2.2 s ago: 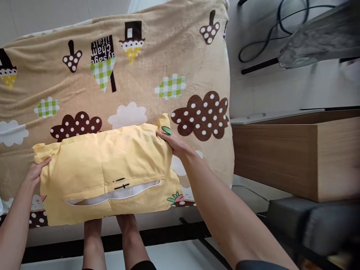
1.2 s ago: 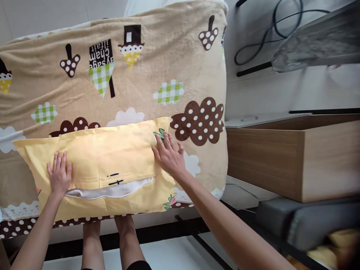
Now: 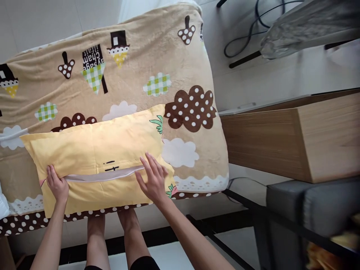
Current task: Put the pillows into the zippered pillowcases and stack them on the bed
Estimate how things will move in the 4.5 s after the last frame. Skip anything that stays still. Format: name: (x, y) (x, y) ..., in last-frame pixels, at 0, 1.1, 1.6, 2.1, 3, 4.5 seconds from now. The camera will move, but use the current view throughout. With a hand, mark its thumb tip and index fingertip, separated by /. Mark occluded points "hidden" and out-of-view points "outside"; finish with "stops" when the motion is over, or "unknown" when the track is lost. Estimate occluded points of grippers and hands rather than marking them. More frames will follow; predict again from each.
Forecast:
pillow in yellow bunny pillowcase: (101, 161) (103, 165) (104, 159) (104, 154) stops
left hand: (61, 175)/(51, 165) (43, 168)/(41, 166) unknown
right hand: (134, 173)/(134, 158) (160, 145)/(160, 146) unknown

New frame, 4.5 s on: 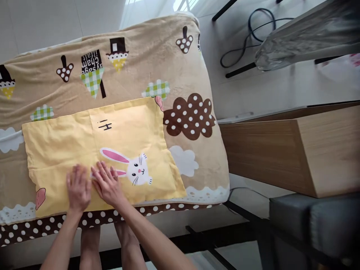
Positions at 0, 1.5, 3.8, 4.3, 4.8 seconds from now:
pillow in yellow bunny pillowcase: (100, 157) (100, 157) hidden hidden outside
left hand: (73, 181)/(65, 167) (56, 148)/(50, 137) unknown
right hand: (109, 175)/(106, 160) (133, 143)/(132, 132) unknown

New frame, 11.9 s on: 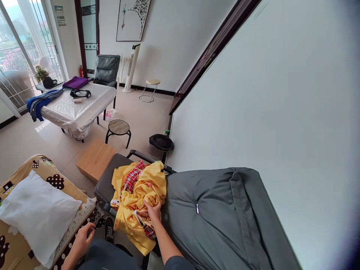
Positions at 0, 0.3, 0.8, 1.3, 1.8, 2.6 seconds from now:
empty yellow bunny pillowcase: hidden hidden (184, 207) (88, 237) outside outside
left hand: (93, 231)/(95, 230) (96, 223)/(96, 226) (129, 221)/(121, 195) (85, 237)/(76, 222) outside outside

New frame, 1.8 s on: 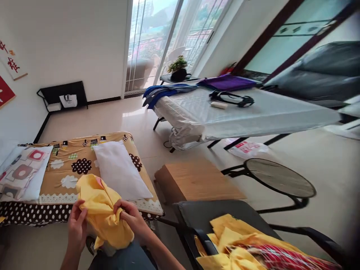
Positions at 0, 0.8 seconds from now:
empty yellow bunny pillowcase: (103, 210) (65, 171)
left hand: (83, 206)/(82, 199) (54, 172)/(55, 177)
right hand: (117, 216)/(114, 215) (71, 170)/(73, 159)

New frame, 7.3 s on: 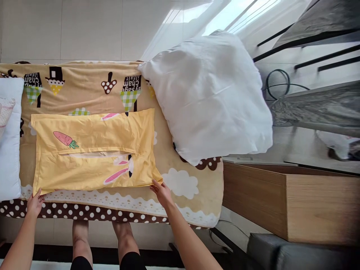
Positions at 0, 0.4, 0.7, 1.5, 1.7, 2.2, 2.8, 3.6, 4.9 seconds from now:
empty yellow bunny pillowcase: (94, 151) (96, 157) (95, 160) (99, 158) stops
left hand: (43, 190)/(41, 190) (32, 195)/(31, 190) unknown
right hand: (150, 179)/(154, 181) (161, 197)/(164, 195) (161, 197)/(161, 196) (121, 161)/(117, 159) (110, 147)/(110, 137) (149, 132)/(153, 123) (145, 133)/(150, 125) (141, 157)/(146, 147) (106, 179)/(103, 174)

